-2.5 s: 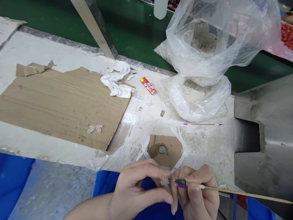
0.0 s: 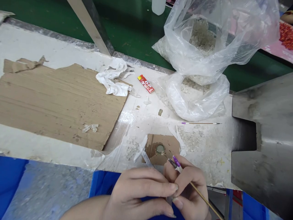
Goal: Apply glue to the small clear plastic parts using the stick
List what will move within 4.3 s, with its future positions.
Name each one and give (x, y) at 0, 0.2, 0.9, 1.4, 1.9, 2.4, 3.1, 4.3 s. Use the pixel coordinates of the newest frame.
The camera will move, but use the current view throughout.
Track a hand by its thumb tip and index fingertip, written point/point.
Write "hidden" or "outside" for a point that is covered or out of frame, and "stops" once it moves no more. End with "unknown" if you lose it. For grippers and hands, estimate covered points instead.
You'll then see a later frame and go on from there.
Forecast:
wooden glue stick with purple tip: (196, 189) (194, 189) (195, 193) (199, 192) (196, 192) (199, 194) (198, 188) (188, 159)
small clear plastic part: (170, 199) (170, 201) (174, 198) (176, 196) (175, 200) (175, 201) (178, 194) hidden
left hand: (176, 219)/(191, 190) (172, 214)/(190, 189) (173, 205)/(189, 204) (173, 206)/(185, 201) (174, 203)/(195, 203) (178, 208)/(186, 207) (181, 200)/(186, 199) (154, 118)/(156, 113)
right hand: (174, 205)/(173, 207) (174, 205)/(172, 208) (169, 204)/(170, 209) (174, 203)/(170, 206) (175, 204)/(174, 207) (171, 209)/(171, 213) (179, 203)/(174, 205) (187, 154)/(181, 145)

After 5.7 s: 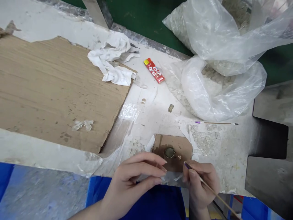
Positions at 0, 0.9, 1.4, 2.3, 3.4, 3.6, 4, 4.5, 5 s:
wooden glue stick with purple tip: (212, 190) (205, 168) (208, 168) (194, 189) (194, 189) (192, 189) (195, 188) stops
small clear plastic part: (163, 178) (168, 182) (168, 184) (169, 181) (170, 185) (170, 189) (171, 192) (172, 195) (171, 198)
left hand: (160, 175)/(169, 174) (175, 191)/(173, 171) (175, 193)/(172, 176) (176, 182)/(180, 170) (181, 202)/(180, 177) (177, 202)/(183, 179) (177, 204)/(185, 182) (176, 206)/(185, 185) (170, 204)/(186, 185)
right hand: (190, 167)/(186, 170) (198, 165)/(188, 181) (195, 167)/(186, 180) (173, 181)/(178, 182) (177, 189)/(178, 186) (172, 193)/(172, 189) (174, 196)/(175, 199) (176, 198)/(179, 201) (176, 199)/(179, 202)

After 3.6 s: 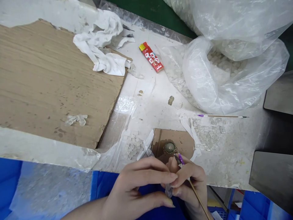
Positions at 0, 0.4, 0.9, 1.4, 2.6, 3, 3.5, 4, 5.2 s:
wooden glue stick with purple tip: (194, 190) (197, 189) (197, 189) (197, 190) (200, 195) (200, 195) (197, 194) outside outside
small clear plastic part: (169, 189) (170, 193) (171, 195) (171, 199) (175, 196) (176, 199) (175, 197) (171, 218) outside
left hand: (177, 203)/(183, 180) (177, 206)/(186, 182) (175, 208)/(186, 185) (169, 205)/(187, 186) (171, 204)/(189, 194) (173, 205)/(192, 200) (172, 201)/(192, 194) outside/(182, 212) unknown
right hand: (171, 194)/(171, 189) (173, 199)/(174, 200) (175, 201)/(179, 201) (175, 201)/(180, 203) (170, 201)/(169, 207) (172, 206)/(171, 210) (173, 203)/(173, 207) outside unknown

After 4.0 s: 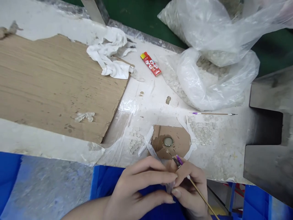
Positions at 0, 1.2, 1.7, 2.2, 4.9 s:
wooden glue stick with purple tip: (198, 190) outside (198, 212) (221, 168) (201, 162)
small clear plastic part: (170, 186) outside hidden hidden hidden
right hand: (173, 192)/(173, 196) outside (185, 205)/(173, 183) (214, 153)/(208, 146) (196, 145)/(190, 140)

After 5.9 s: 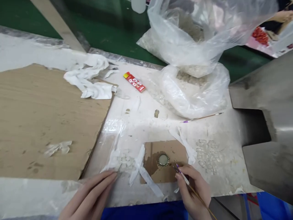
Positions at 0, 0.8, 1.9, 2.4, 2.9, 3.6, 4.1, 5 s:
wooden glue stick with purple tip: (196, 194) (203, 192) (191, 191) (187, 210) (181, 214) (181, 218) (183, 216) (187, 212)
small clear plastic part: hidden (142, 201) (144, 197) (143, 196) (143, 200) (146, 204) (146, 205) (147, 207)
left hand: (101, 186)/(112, 177) (146, 200)/(146, 196) (143, 196)/(149, 195) (145, 194)/(142, 194) (146, 201)/(141, 200) (153, 210)/(149, 204) (151, 208)/(147, 203) (149, 207)/(148, 208)
right hand: (177, 172)/(175, 170) (183, 183)/(179, 180) (170, 167)/(164, 166) (172, 206)/(164, 202) (167, 211)/(157, 205) (166, 219)/(156, 213) unknown

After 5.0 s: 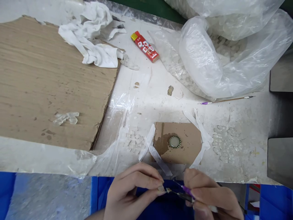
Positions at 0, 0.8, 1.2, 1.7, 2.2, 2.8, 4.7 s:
wooden glue stick with purple tip: (220, 212) (234, 205) (223, 188) (215, 185) (229, 203) (229, 189) (237, 211)
small clear plastic part: (161, 188) (160, 191) (164, 197) (161, 187) (163, 187) (165, 192) (169, 196)
left hand: (162, 187)/(164, 191) (165, 194)/(165, 192) (165, 193)/(168, 198) (163, 183)/(165, 188) (165, 185)/(165, 188) (169, 192)/(167, 192) (173, 196)/(170, 195)
right hand: (201, 202)/(189, 198) (215, 196)/(207, 177) (193, 163)/(196, 157) (186, 156)/(183, 152) (209, 199)/(196, 194) (203, 190)/(189, 193) (203, 206)/(187, 205)

